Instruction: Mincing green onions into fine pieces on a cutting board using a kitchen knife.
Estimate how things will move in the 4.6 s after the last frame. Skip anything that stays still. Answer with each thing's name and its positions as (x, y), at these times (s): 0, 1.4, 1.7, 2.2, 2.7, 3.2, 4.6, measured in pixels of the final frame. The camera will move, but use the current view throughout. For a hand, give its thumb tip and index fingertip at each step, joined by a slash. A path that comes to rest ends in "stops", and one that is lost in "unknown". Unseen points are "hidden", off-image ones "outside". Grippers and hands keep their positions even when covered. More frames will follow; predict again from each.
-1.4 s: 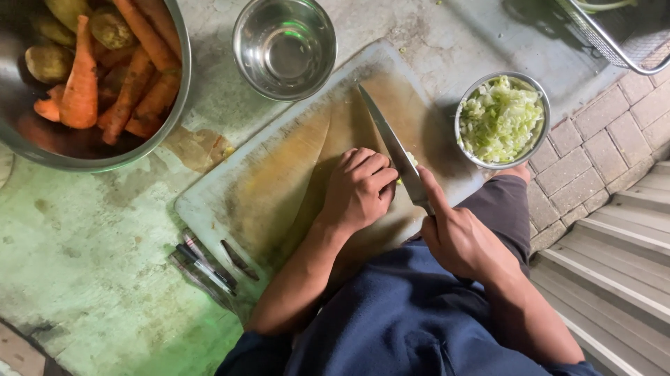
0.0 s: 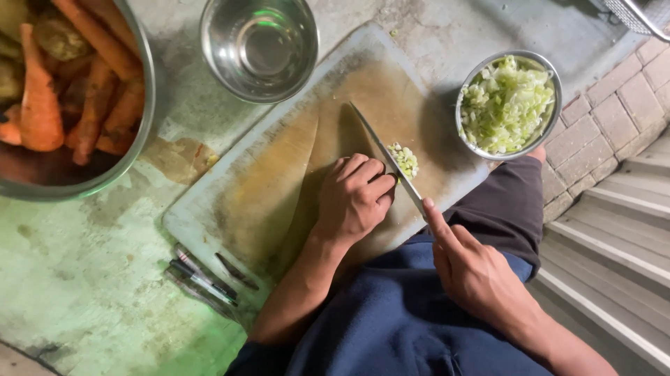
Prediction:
kitchen knife: (396, 167) (383, 149) (391, 171) (374, 150) (384, 156) (378, 155) (371, 141)
right hand: (437, 250)/(427, 202) (429, 235)/(416, 186) (435, 260)/(426, 211) (414, 231)/(404, 190) (429, 236)/(416, 186) (421, 240)/(412, 196) (415, 218)/(400, 172)

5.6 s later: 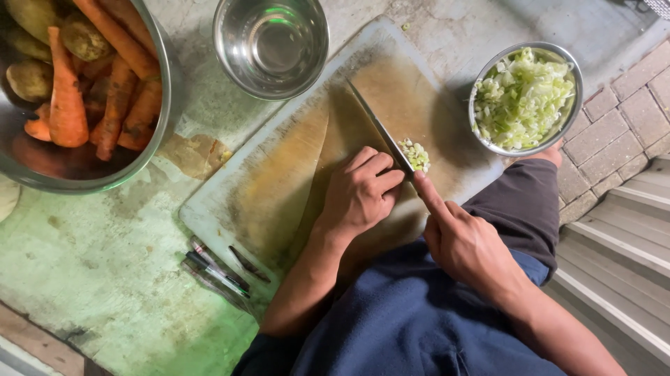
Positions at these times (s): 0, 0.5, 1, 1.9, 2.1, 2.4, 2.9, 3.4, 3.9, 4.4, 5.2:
kitchen knife: (389, 142) (390, 141) (395, 152) (398, 155) (394, 152) (381, 130) (396, 153) (379, 130) (393, 152) (395, 156) (393, 169)
left hand: (388, 179)/(393, 186) (394, 179)/(390, 189) (387, 173)/(386, 188) (394, 179)/(392, 189) (393, 178)/(394, 186) (393, 184)/(388, 194) (393, 180)/(389, 188) (392, 183)/(387, 194) (394, 180)/(391, 188) (386, 176)/(384, 190) (379, 186)/(376, 200)
right hand: (435, 222)/(416, 174) (437, 219)/(420, 168) (439, 232)/(429, 185) (445, 234)/(425, 183) (441, 233)/(423, 185) (426, 211)/(409, 164) (442, 232)/(423, 180) (423, 211)/(405, 163) (438, 231)/(418, 181) (435, 237)/(425, 188) (437, 245)/(426, 204)

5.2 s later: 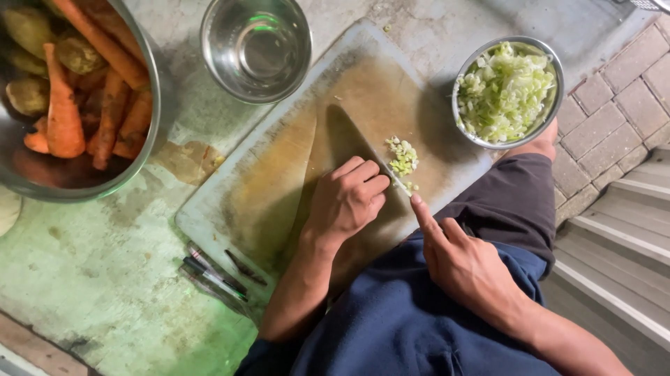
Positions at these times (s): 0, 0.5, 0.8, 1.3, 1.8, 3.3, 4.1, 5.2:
kitchen knife: (383, 166) (392, 182) (403, 194) (416, 206) (417, 206) (398, 186) (411, 203) (412, 202)
left hand: (369, 183)/(367, 197) (371, 182)/(369, 199) (373, 179)/(371, 199) (374, 187)/(380, 200) (381, 194)/(386, 188) (376, 192)/(385, 197) (374, 188)/(386, 188) (373, 191)/(384, 189)
right hand: (430, 240)/(417, 199) (442, 254)/(427, 217) (457, 264)/(440, 228) (482, 266)/(462, 237) (488, 268)/(465, 237) (465, 237)/(444, 208) (480, 258)/(458, 229) (480, 258)/(457, 228)

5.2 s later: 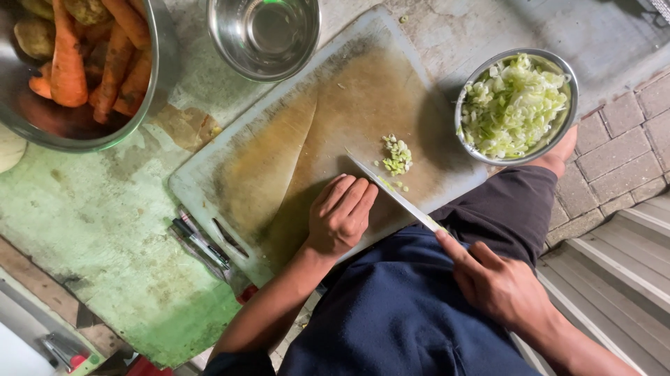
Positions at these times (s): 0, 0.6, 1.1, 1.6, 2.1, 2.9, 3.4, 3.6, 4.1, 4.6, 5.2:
kitchen knife: (403, 202) (403, 204) (408, 208) (395, 194) (404, 206) (407, 212) (392, 185) (398, 196) (409, 216) (398, 196) (396, 202)
right hand: (459, 267)/(441, 235) (460, 268)/(443, 236) (463, 276)/(449, 243) (456, 254)/(436, 225) (462, 272)/(443, 239) (468, 280)/(450, 247) (451, 246)/(434, 215) (455, 258)/(439, 227) (468, 282)/(450, 251) (458, 260)/(443, 230) (455, 263)/(435, 231)

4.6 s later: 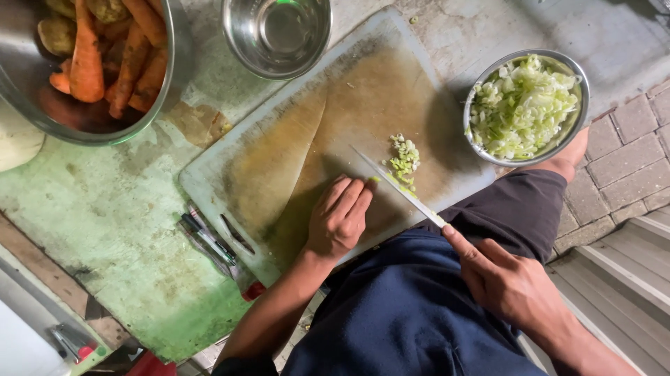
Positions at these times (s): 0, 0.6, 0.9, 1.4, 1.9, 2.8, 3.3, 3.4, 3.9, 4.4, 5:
kitchen knife: (406, 194) (404, 200) (408, 186) (416, 213) (402, 191) (415, 215) (395, 193) (401, 190) (407, 213) (411, 217) (394, 199)
left hand: (373, 185)/(371, 188) (361, 189)/(372, 185) (369, 186)/(373, 185) (362, 187)/(370, 186) (365, 188)/(369, 189) (358, 184)/(366, 184) stops
right hand: (466, 261)/(451, 229) (463, 264)/(443, 230) (469, 248)/(452, 218) (476, 276)/(456, 245) (460, 255)/(444, 223) (474, 282)/(457, 249) (453, 257)/(437, 222) (459, 257)/(444, 223) (464, 279)/(446, 245) (468, 284)/(450, 251) (450, 262)/(432, 228)

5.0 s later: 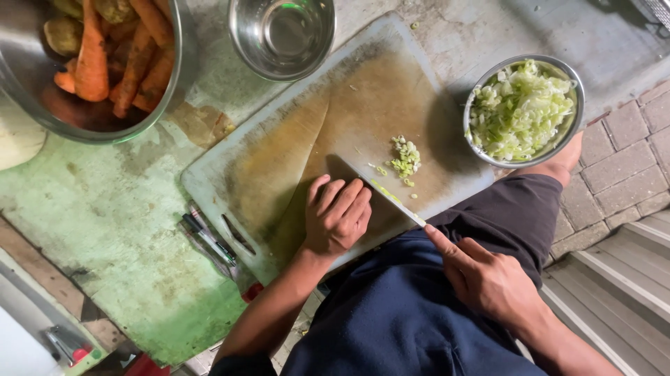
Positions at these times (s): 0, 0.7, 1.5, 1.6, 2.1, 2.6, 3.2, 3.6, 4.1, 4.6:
kitchen knife: (394, 201) (405, 214) (399, 199) (398, 207) (410, 219) (398, 193) (400, 214) (382, 196) (396, 213) (400, 214)
right hand: (449, 263)/(431, 228) (461, 277)/(444, 245) (456, 264)/(440, 231) (455, 271)/(438, 238) (467, 284)/(448, 249) (452, 260)/(437, 225) (455, 279)/(438, 245) (435, 259)/(419, 223) (448, 276)/(433, 241) (456, 279)/(439, 241)

